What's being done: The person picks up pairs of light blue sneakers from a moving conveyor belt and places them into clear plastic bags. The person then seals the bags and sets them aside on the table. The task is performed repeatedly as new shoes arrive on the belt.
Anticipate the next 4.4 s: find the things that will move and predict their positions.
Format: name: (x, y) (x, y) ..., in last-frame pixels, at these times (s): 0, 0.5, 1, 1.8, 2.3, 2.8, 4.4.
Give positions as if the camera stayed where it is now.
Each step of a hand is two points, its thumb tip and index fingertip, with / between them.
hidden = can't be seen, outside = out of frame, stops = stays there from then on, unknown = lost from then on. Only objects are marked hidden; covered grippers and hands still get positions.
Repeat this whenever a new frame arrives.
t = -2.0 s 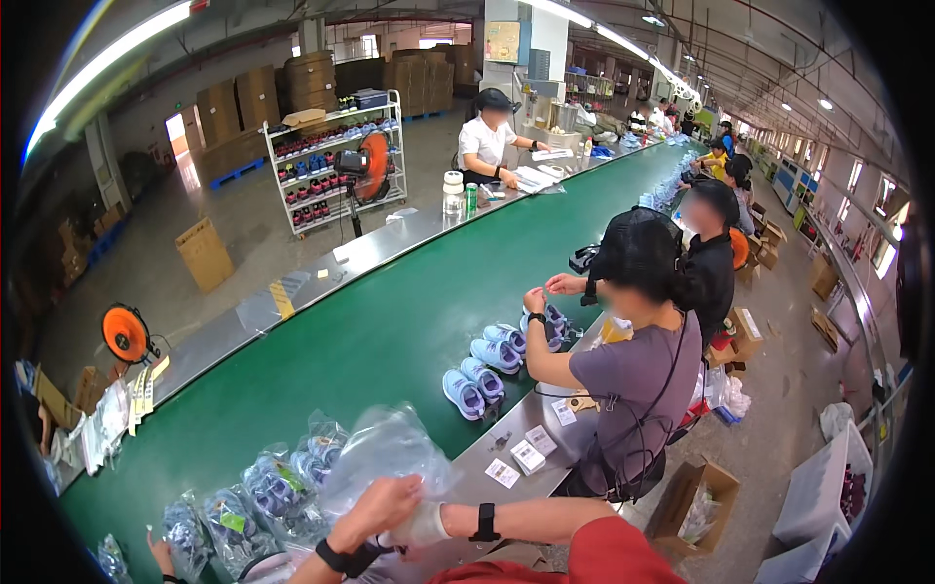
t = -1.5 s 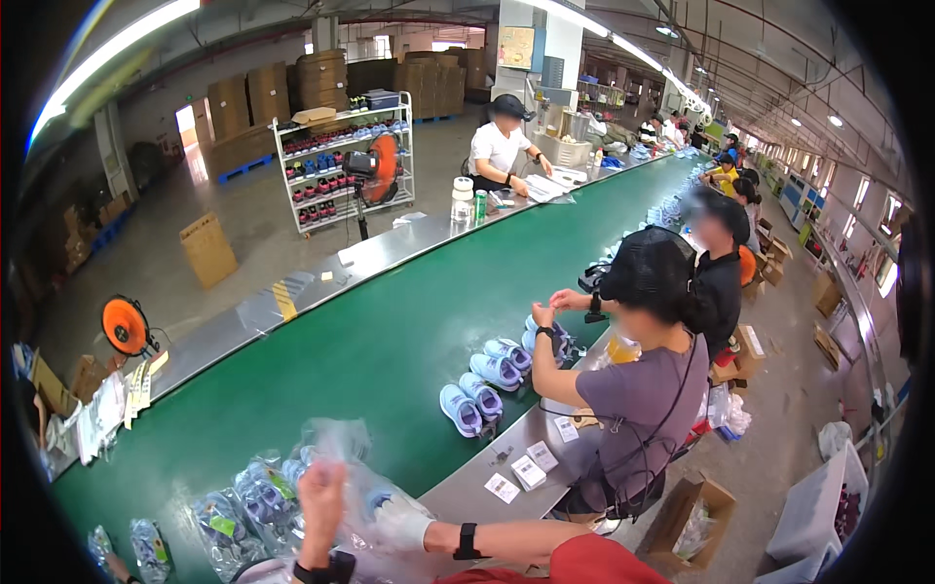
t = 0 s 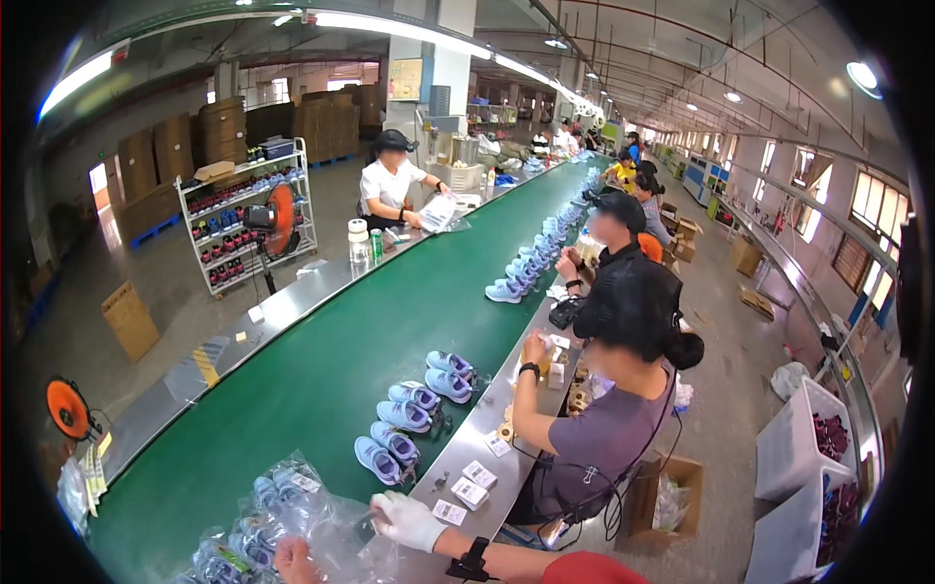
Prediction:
pair of light blue sneakers: (386, 451) (386, 451) (386, 451) (330, 445) hidden hidden (264, 515)
clear plastic bag: (339, 537) (374, 527) (316, 543) (328, 554) (336, 532) (350, 530) (268, 520)
left hand: (295, 543)/(291, 537) (411, 579)/(414, 582) (282, 549)/(281, 551) (290, 550)/(288, 547) (349, 526)/(351, 527) (361, 556)/(361, 549) (362, 530)/(365, 528)
right hand: (372, 521)/(376, 510) (369, 540)/(365, 535) (349, 520)/(347, 514) (367, 470)/(369, 473) (379, 576)/(373, 563) (374, 556)/(371, 549) (377, 552)/(371, 544)

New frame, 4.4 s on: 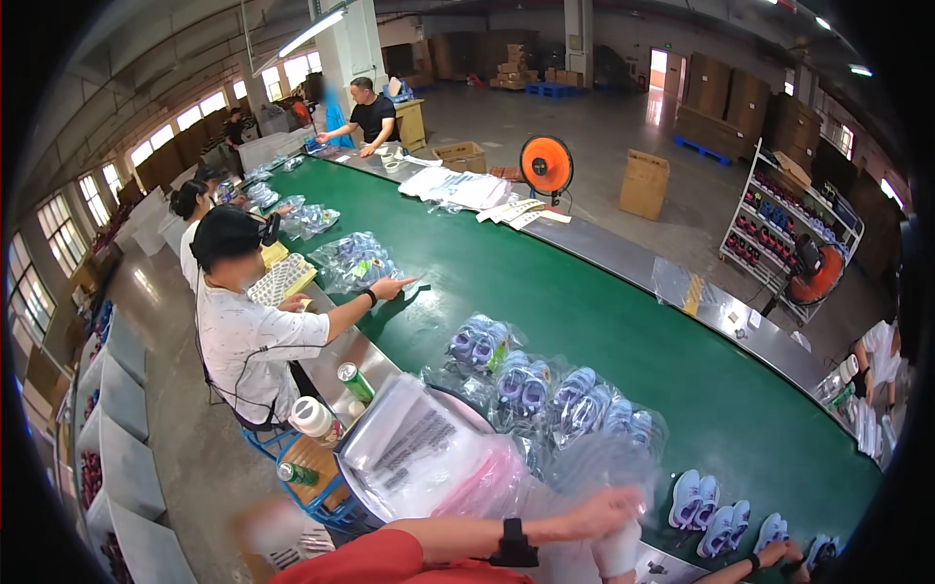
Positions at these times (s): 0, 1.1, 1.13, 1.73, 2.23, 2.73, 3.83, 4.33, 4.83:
pair of light blue sneakers: (694, 501) (664, 507) (662, 502) (589, 515) (563, 521) (581, 499) (627, 432) stops
clear plastic bag: (602, 479) (585, 496) (582, 492) (584, 459) (594, 473) (577, 510) (621, 440) stops
clear plastic bag: hidden hidden hidden hidden hidden hidden (618, 498) (635, 516) (638, 530)
left hand: (631, 517)/(630, 517) (615, 490)/(609, 490) (611, 488)/(605, 488) (600, 452)/(602, 453) (651, 489)/(648, 486) (593, 580)/(600, 574) (628, 499)/(627, 505) (641, 511)/(639, 513) (611, 574)/(605, 573)
right hand: (601, 529)/(608, 522) (644, 526)/(661, 520) (644, 524)/(660, 520) (631, 538)/(625, 533) (547, 556)/(559, 546) (584, 519)/(597, 510) (613, 524)/(602, 520) (632, 542)/(646, 531) (638, 515)/(645, 504)

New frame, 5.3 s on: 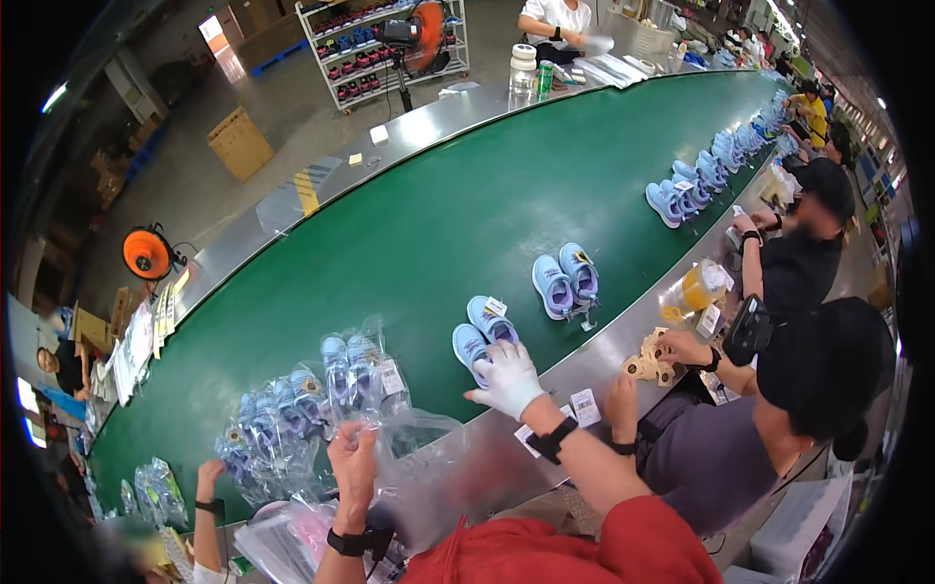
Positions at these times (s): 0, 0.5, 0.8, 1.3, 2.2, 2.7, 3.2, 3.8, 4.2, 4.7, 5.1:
pair of light blue sneakers: (484, 336) (476, 334) (463, 432) (394, 484) (388, 344) (355, 426) stops
pair of light blue sneakers: (564, 280) (564, 280) (564, 280) (564, 280) (564, 280) (564, 280) (564, 280) (564, 280) (564, 280) (511, 331) (514, 328)
clear plastic bag: (409, 456) (419, 451) (411, 480) (400, 468) (386, 367) (363, 423) stops
clear plastic bag: hidden hidden hidden hidden hidden hidden (487, 389) (492, 386) (437, 427) (455, 481) (445, 464)
left hand: (368, 428)/(367, 431) (373, 429)/(372, 431) (371, 420)/(370, 420) (469, 456)/(471, 449) (482, 420)/(474, 404) (432, 427)/(442, 415) (423, 436)/(426, 423) (504, 503)/(518, 479) (389, 461)/(384, 443) (413, 454)/(408, 437) (393, 444)/(387, 429)
right hand: (473, 393)/(482, 371) (473, 369)/(481, 351) (538, 430)/(492, 404) (445, 510)/(435, 495) (425, 376)/(425, 361) (461, 440)/(456, 433) (489, 433)/(495, 416) (456, 418)/(448, 396) (438, 475)/(435, 468) (490, 376)/(506, 351) (505, 356)/(519, 345)

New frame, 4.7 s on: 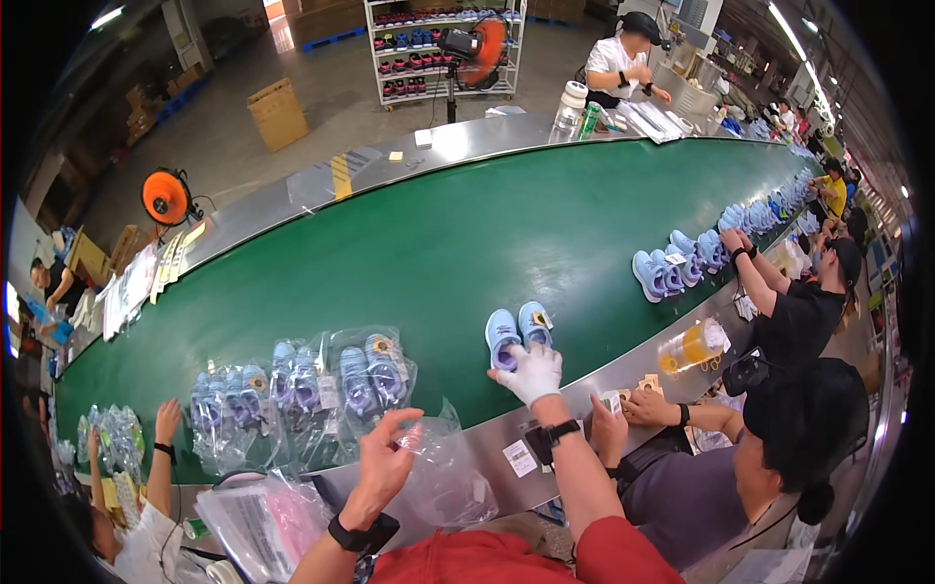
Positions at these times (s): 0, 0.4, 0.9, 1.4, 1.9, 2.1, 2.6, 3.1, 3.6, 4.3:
pair of light blue sneakers: (519, 336) (519, 334) (456, 440) (450, 487) (422, 518) (426, 507) (461, 443) (425, 446) (422, 368) (370, 364)
clear plastic bag: (443, 470) (436, 448) (419, 432) (434, 462) (414, 505) (425, 498) (466, 435) (440, 450) (441, 395) (375, 374)
left hand: (416, 430)/(415, 413) (396, 419)/(392, 404) (412, 404)/(419, 396) (467, 418)/(472, 409) (440, 440)/(436, 442) (469, 457)/(466, 456) (474, 504)/(471, 501) (540, 499)/(538, 495) (520, 473)/(520, 453) (346, 530)/(326, 523)
right hand: (494, 373)/(512, 353) (509, 359)/(523, 352) (482, 468)/(489, 450) (452, 526)/(445, 506) (426, 555)/(426, 539) (431, 529)/(434, 514) (452, 472)/(463, 456) (441, 477)/(440, 451) (421, 397)/(437, 383) (453, 487)/(456, 484)

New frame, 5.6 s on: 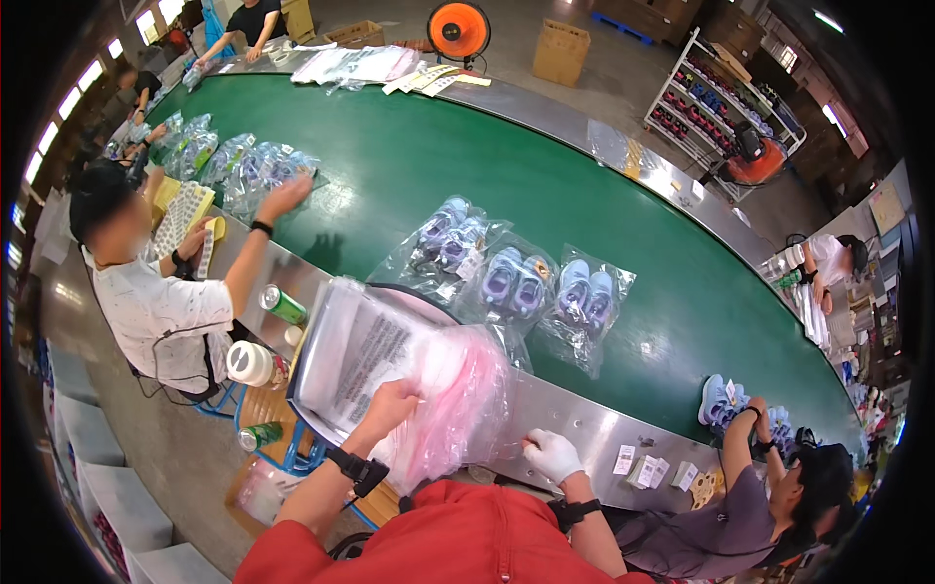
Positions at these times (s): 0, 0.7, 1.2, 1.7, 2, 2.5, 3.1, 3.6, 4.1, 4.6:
clear plastic bag: (402, 383) (401, 386) (510, 357) (637, 399) (652, 449) (596, 365) (629, 389) (629, 402) (604, 432) (575, 463)
left hand: (412, 400)/(416, 393) (396, 356)/(401, 354) (546, 339)/(549, 334) (630, 354)/(622, 371) (626, 505)/(638, 499) (596, 363)/(594, 351) (608, 404)/(591, 410) (603, 414)/(581, 423) (593, 407)/(592, 400) (610, 433)/(598, 416)
right hand: (528, 444)/(528, 441) (539, 435)/(537, 432) (579, 391)/(566, 389) (666, 428)/(680, 422) (616, 428)/(628, 410) (558, 411)/(567, 393) (560, 420)/(561, 414) (550, 419)/(551, 411) (628, 438)/(664, 407) (604, 442)/(601, 433)

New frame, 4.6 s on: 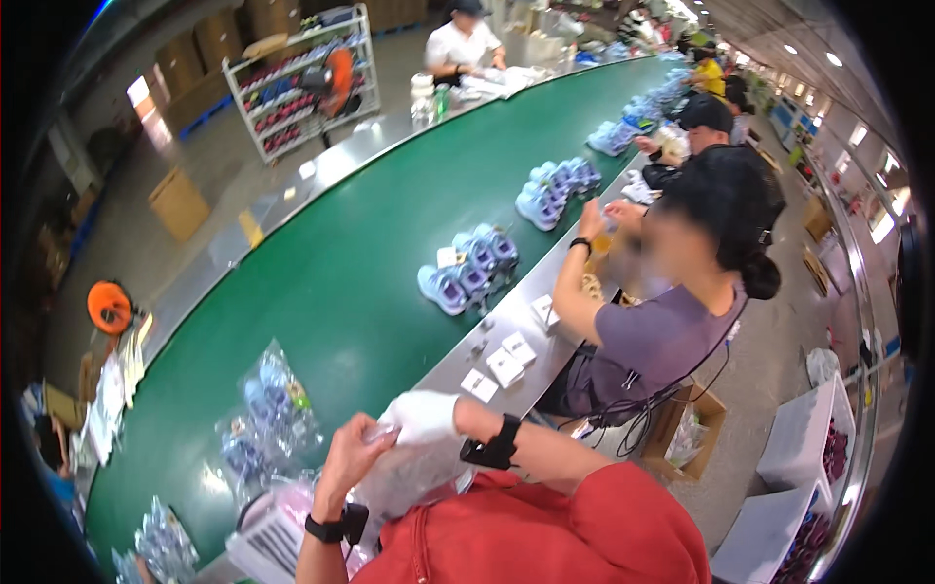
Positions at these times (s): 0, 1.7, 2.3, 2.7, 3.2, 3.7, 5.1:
clear plastic bag: (406, 474) (421, 415) (435, 411) (452, 414) (473, 408) (479, 400) (470, 391)
left hand: (390, 434)/(373, 435) (486, 433)/(488, 424) (490, 426)/(488, 425) (495, 420)/(491, 429) (509, 406)/(508, 417) (523, 396)/(522, 408) (544, 413)/(547, 371)
right hand: (397, 442)/(394, 435) (414, 474)/(416, 467) (421, 498)/(422, 491) (445, 509)/(445, 503) (462, 514)/(462, 508) (475, 500)/(474, 494) (443, 426)/(443, 423)

